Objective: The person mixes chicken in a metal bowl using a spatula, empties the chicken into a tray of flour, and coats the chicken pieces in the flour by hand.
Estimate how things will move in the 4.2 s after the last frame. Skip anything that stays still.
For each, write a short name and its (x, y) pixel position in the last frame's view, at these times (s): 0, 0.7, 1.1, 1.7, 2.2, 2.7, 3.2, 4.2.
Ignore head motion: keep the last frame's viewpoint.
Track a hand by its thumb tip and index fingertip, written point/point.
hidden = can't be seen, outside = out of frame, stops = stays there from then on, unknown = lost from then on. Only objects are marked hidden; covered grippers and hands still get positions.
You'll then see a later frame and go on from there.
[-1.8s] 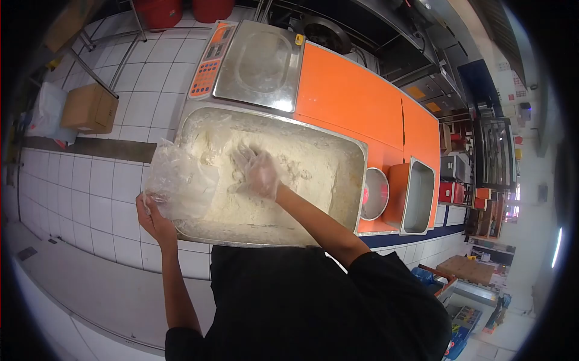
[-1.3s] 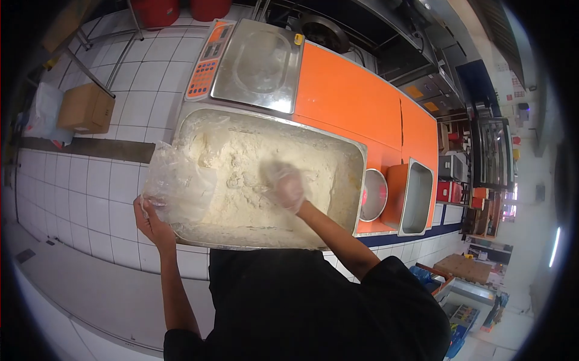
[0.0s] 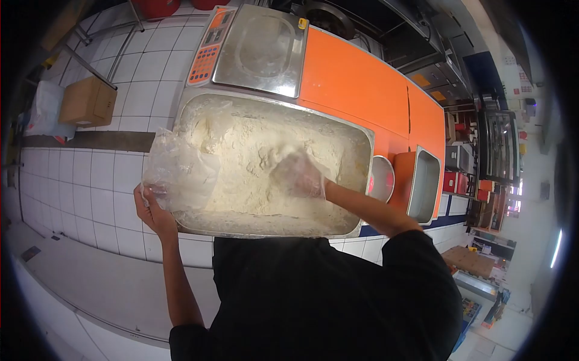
flour-coated chicken pieces: (276, 166) (270, 176) (273, 169) (268, 179) (278, 173) (251, 174) (256, 163) (265, 164)
right hand: (278, 188)/(269, 164) (261, 192)/(256, 168) (270, 162)/(274, 143) (266, 202)/(255, 180) (301, 208)/(290, 177) (258, 191)/(245, 163) (235, 195)/(231, 196) (258, 160)/(258, 136)

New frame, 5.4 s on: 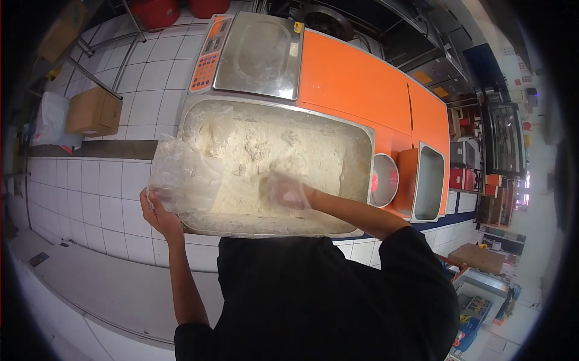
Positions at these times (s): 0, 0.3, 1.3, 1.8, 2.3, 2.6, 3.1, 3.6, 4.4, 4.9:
flour-coated chicken pieces: (264, 165) (279, 169) (256, 165) (265, 161) (273, 158) (270, 159) (268, 159) (274, 162) (266, 170) (273, 163)
clear plastic bag: (186, 176) (185, 175) (184, 176) (182, 169) (180, 162) (187, 177) stops
right hand: (279, 187)/(257, 182) (292, 216)/(292, 176) (255, 181)/(254, 161) unknown

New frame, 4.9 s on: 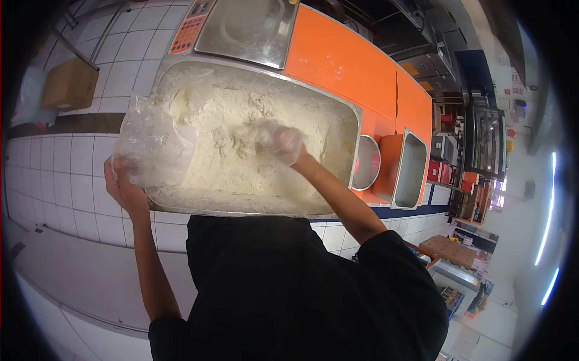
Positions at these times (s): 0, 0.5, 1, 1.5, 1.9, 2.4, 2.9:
flour-coated chicken pieces: (252, 135) (265, 131) (266, 131) (262, 131) (256, 133) (263, 130) (263, 130)
clear plastic bag: (156, 143) (157, 144) (157, 145) (158, 144) (159, 146) (151, 148) (175, 215)
left hand: (116, 161)/(123, 154) (116, 160)/(123, 154) (117, 158)/(125, 154) (116, 160)/(125, 153) (118, 159)/(125, 152) (136, 164)/(138, 160) (177, 231)/(174, 221)
right hand: (260, 145)/(255, 125) (226, 147)/(221, 129) (243, 148)/(244, 120) (280, 137)/(259, 115) (251, 148)/(269, 113) (310, 182)/(315, 168) (365, 128)/(364, 117)

